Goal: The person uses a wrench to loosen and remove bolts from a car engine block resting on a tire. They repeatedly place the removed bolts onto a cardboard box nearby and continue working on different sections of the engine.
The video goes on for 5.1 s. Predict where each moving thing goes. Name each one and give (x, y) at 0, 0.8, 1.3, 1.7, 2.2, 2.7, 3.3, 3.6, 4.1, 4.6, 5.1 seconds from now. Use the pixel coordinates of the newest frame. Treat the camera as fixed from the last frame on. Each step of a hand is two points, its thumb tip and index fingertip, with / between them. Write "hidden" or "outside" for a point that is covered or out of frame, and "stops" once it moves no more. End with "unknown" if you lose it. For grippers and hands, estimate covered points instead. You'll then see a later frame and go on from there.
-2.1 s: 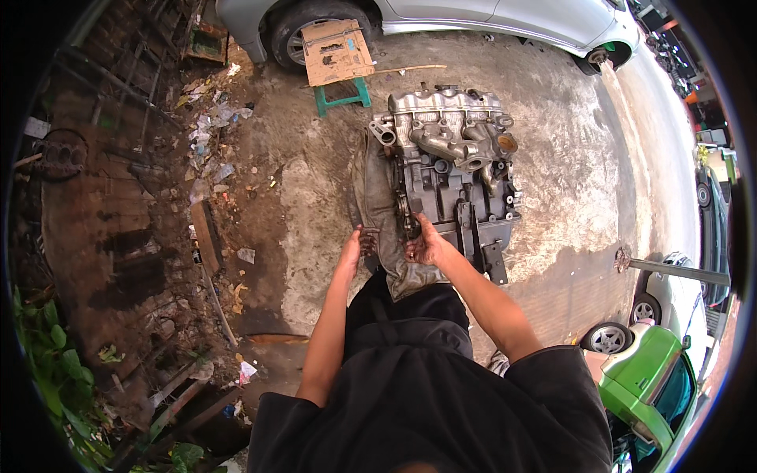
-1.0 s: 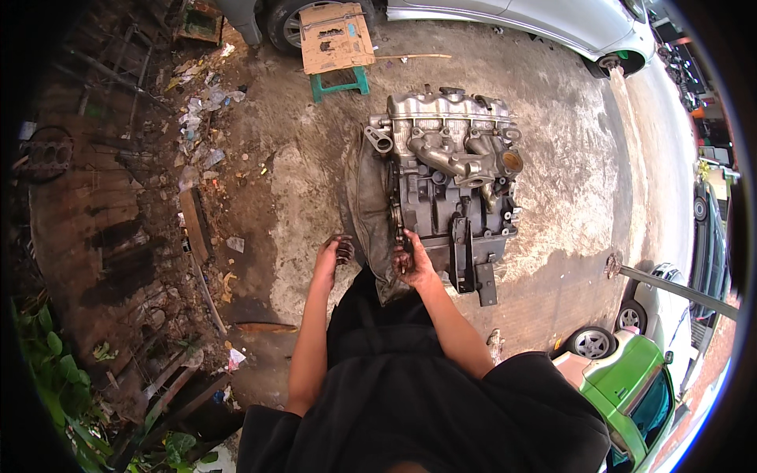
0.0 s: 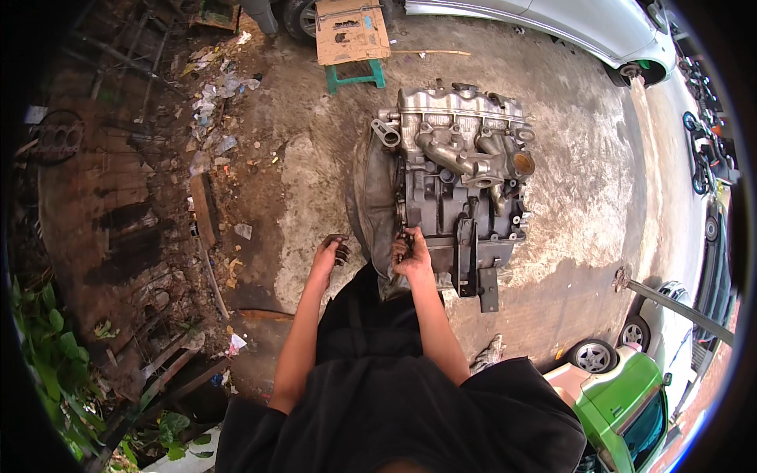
silver combination wrench: (405, 245) (406, 237) (397, 231) (391, 218) (385, 219) (386, 219) (380, 228) (382, 218) (383, 221) (397, 235) (395, 202)
left hand: (338, 239)/(349, 239) (395, 240)/(399, 227) (401, 230)/(400, 225) (398, 220)/(396, 219) (388, 221)/(392, 216) (388, 225)/(386, 211) (383, 224)/(382, 220) (384, 220)/(375, 209) (390, 223)/(378, 210) (400, 238)/(399, 227) (395, 215)/(393, 213)
right hand: (405, 227)/(407, 237) (418, 233)/(409, 232) (463, 234)/(458, 228) (472, 250)/(485, 236) (471, 253)/(483, 239) (467, 240)/(484, 228) (466, 234)/(482, 224) stops

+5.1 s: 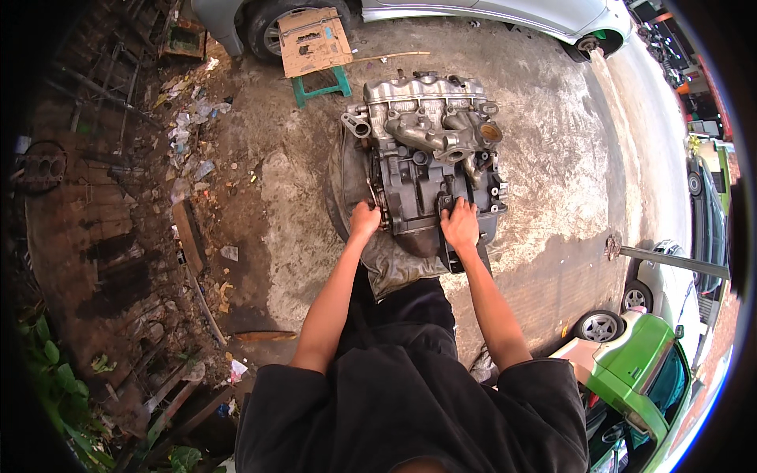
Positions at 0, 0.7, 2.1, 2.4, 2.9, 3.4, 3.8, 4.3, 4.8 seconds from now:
silver combination wrench: (374, 196) (365, 201) (361, 201) (372, 217) (375, 214) (365, 207) (367, 213) (381, 234) (378, 211)
left hand: (376, 208)/(373, 207) (371, 210)/(361, 198) (368, 208)/(366, 205) (375, 220)/(370, 210) (376, 215)/(373, 206) (367, 208)/(367, 210) (373, 217)/(365, 212) (382, 241)/(382, 225) (377, 216)/(372, 206)

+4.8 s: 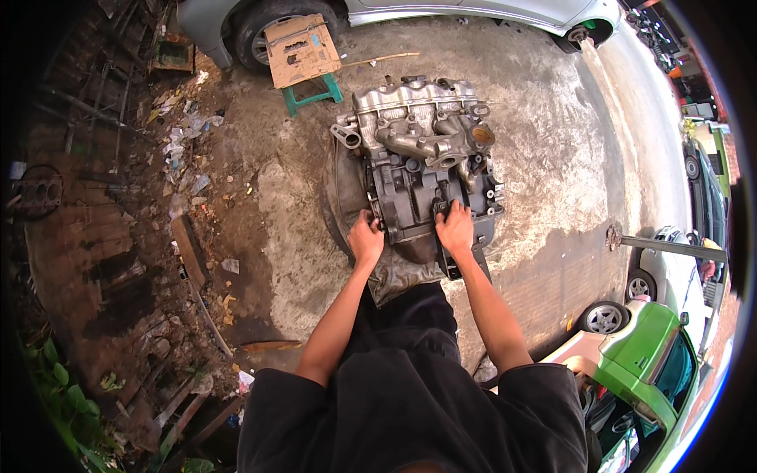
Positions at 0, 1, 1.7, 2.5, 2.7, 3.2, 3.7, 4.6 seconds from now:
silver combination wrench: (374, 220) (349, 214) (379, 245) (350, 223) (351, 229) (381, 249) (368, 209) (369, 237)
left hand: (374, 224)/(368, 215) (358, 219)/(346, 209) (382, 244)/(379, 236) (357, 218)/(355, 221) (358, 229)/(354, 226) (383, 249)/(380, 244) (371, 213)/(363, 217) (375, 238)/(373, 234)

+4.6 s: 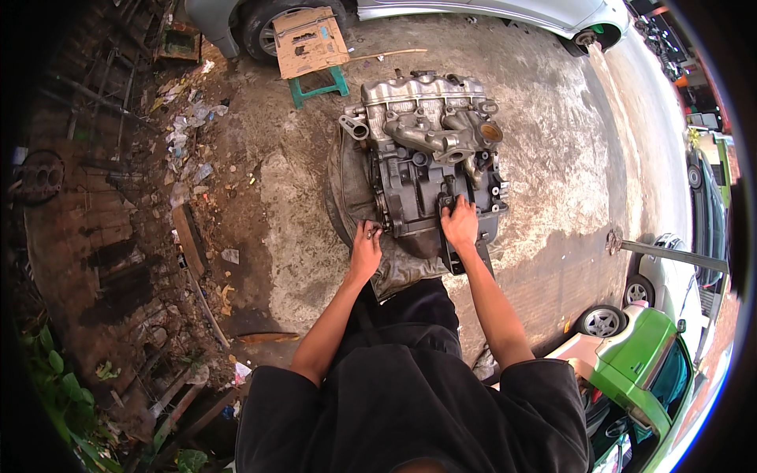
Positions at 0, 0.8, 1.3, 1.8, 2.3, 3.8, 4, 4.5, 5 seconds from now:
silver combination wrench: (373, 229) (384, 236) (362, 214) (373, 224) (382, 236) (381, 240) (385, 243) (365, 208) (371, 228)
left hand: (378, 231)/(377, 227) (383, 252)/(389, 231) (365, 212)/(368, 216) (375, 227)/(372, 222) (383, 240)/(383, 230) (386, 238)/(377, 232) (390, 247)/(383, 233) (372, 206)/(369, 212) (377, 229)/(373, 228)

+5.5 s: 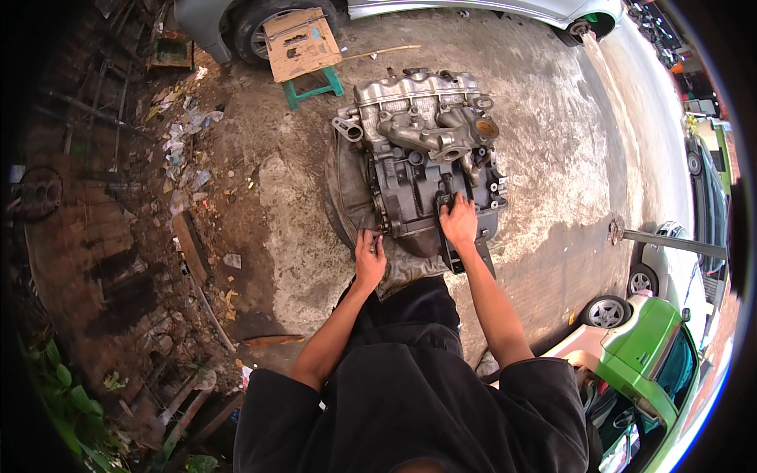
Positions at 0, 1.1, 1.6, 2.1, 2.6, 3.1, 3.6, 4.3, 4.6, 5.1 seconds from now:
silver combination wrench: (374, 236) (353, 220) (385, 242) (369, 204) (350, 218) (372, 230) (369, 199) (355, 224) (365, 231) (377, 236)
left hand: (380, 238)/(376, 234) (359, 218)/(355, 218) (388, 238)/(383, 236) (371, 204)/(367, 213) (351, 215)/(355, 220) (378, 233)/(376, 231) (376, 212)/(370, 214) (358, 221)/(357, 224) (373, 228)/(370, 231) (383, 231)/(379, 232)

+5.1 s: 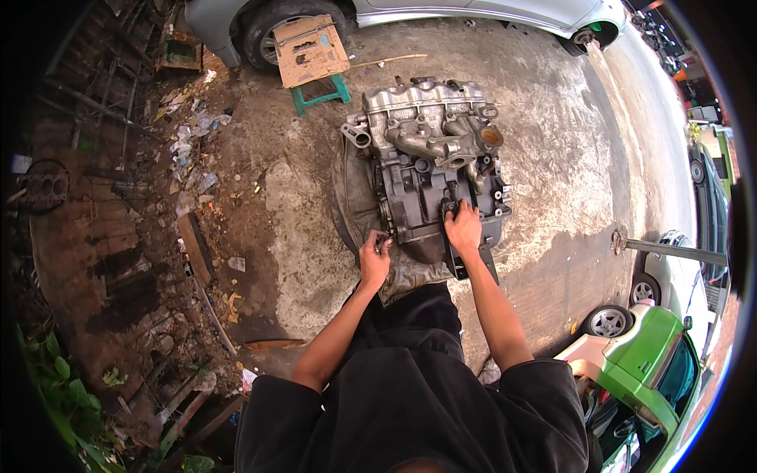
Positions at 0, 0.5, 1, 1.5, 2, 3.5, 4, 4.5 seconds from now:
silver combination wrench: (382, 241) (362, 218) (376, 240) (384, 239) (361, 217) (378, 225) stops
left hand: (389, 237)/(384, 238) (370, 212)/(368, 219) (385, 236)/(379, 241) (389, 235)/(381, 232) (369, 218)/(366, 222) (388, 226)/(384, 227) (387, 226)/(385, 229) (386, 227)/(382, 236)

